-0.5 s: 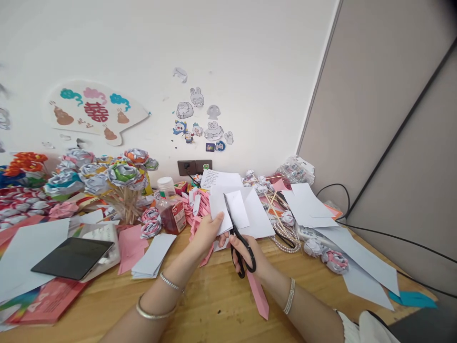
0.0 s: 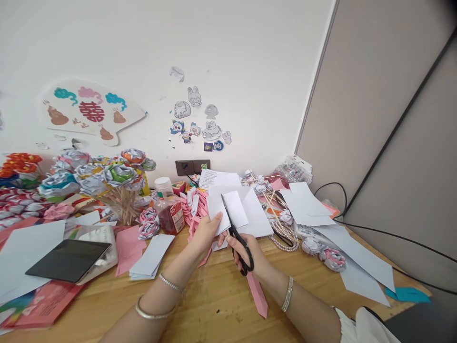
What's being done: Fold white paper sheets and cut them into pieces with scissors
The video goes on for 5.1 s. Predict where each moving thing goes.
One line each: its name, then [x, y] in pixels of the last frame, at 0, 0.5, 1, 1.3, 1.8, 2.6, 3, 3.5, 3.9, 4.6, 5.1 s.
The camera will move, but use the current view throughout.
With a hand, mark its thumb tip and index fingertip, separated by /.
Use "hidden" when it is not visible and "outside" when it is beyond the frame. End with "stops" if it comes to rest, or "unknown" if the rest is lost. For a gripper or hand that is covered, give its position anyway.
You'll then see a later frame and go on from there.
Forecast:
black-handled scissors: [235, 234] [236, 233] [236, 230] [237, 231] [236, 230] [238, 230] [237, 227] [239, 230] [231, 240] [211, 281] [210, 282]
folded white paper: [218, 212] [219, 215] [220, 213] [220, 214] [220, 213] [223, 218] [224, 219] [225, 219] [199, 216] [196, 230] [218, 243]
white paper piece: [236, 210] [240, 214] [242, 212] [242, 213] [241, 212] [243, 217] [243, 217] [244, 217] [243, 230] stops
left hand: [225, 213]/[225, 231] [228, 215]/[225, 234] [230, 214]/[229, 234] [231, 214]/[228, 232] [230, 215]/[227, 233] [233, 218]/[228, 237] unknown
right hand: [226, 236]/[229, 249] [232, 230]/[229, 245] [232, 230]/[229, 249] [230, 231]/[227, 243] [230, 231]/[230, 245] [232, 229]/[232, 242] [234, 227]/[227, 241] [234, 226]/[235, 245] [222, 247]/[228, 251] [229, 279]/[224, 278] [237, 235]/[241, 215]

